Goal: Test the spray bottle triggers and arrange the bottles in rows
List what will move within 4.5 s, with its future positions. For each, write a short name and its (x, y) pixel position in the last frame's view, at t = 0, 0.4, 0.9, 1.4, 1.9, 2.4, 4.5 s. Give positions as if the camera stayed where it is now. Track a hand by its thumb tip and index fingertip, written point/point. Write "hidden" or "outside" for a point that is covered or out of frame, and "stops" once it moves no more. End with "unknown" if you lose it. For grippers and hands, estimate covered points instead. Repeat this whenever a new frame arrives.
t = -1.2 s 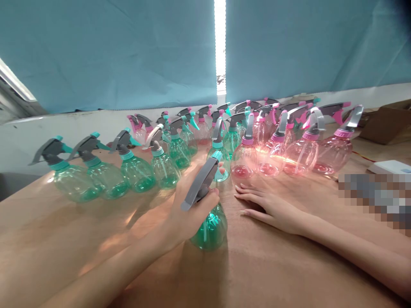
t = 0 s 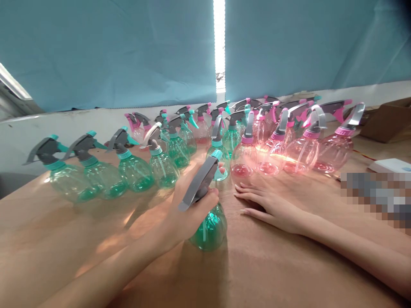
left hand: (217, 190)/(221, 179) (215, 190)/(217, 185) (210, 190)/(216, 188) unknown

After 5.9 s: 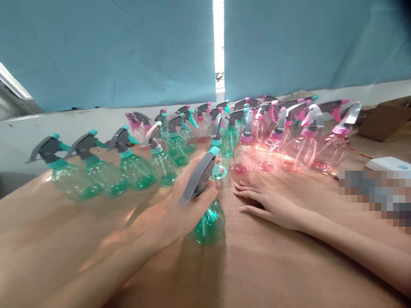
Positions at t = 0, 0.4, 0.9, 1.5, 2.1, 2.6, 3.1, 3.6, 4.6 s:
green spray bottle with grey trigger head: (206, 202) (206, 202) (205, 203) (206, 202) (204, 204) (205, 205) (206, 205) (202, 210) (189, 168)
left hand: (217, 185)/(220, 165) (215, 183)/(217, 164) (215, 181)/(217, 170) (215, 181)/(217, 171) (213, 186)/(214, 180) unknown
right hand: (242, 211)/(232, 193) (242, 211)/(232, 193) (243, 211)/(233, 194) (243, 212)/(232, 193) (243, 211)/(232, 194) (243, 211)/(231, 193) (240, 213)/(230, 197) (199, 248)/(203, 200) (184, 178)/(194, 161)

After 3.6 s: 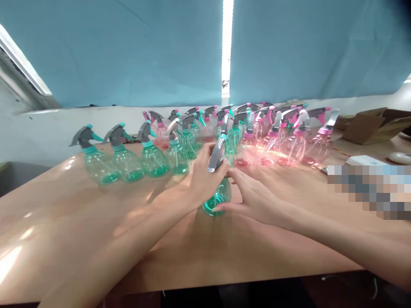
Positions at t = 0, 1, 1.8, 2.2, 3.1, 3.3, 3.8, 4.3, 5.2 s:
green spray bottle with grey trigger head: (216, 181) (200, 157) (198, 151) (200, 146) stops
pale green spray bottle with grey trigger head: (225, 140) (225, 140) (225, 140) (225, 140) (222, 147) (224, 150) (238, 173) (250, 184) (238, 173)
left hand: (224, 161)/(224, 153) (190, 200)/(189, 188) (186, 196)/(190, 194) (187, 194)/(188, 195) (209, 172)/(210, 169) (207, 171)/(208, 170) (239, 161)/(229, 143) (256, 166)/(258, 156) (242, 162)/(241, 159)
right hand: (215, 207)/(216, 176) (196, 165)/(203, 152) (194, 160)/(202, 143) (218, 152)/(221, 146) (215, 151)/(224, 141) (218, 156)/(226, 145) (233, 183)/(239, 166) (251, 214)/(252, 179) (243, 193)/(235, 181)

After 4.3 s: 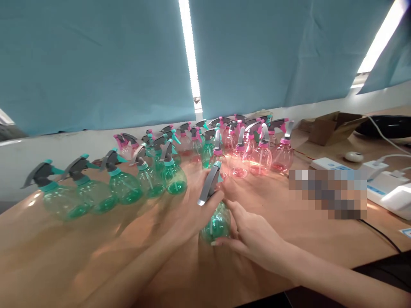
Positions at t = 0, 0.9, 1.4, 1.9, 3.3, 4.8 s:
pale green spray bottle with grey trigger head: (215, 210) (198, 202) stops
left hand: (218, 192)/(220, 180) (202, 191)/(203, 187) unknown
right hand: (218, 241)/(219, 202) (215, 215)/(210, 201) (217, 214)/(211, 202) (218, 214)/(211, 201) (220, 209)/(215, 198) (221, 210)/(216, 198)

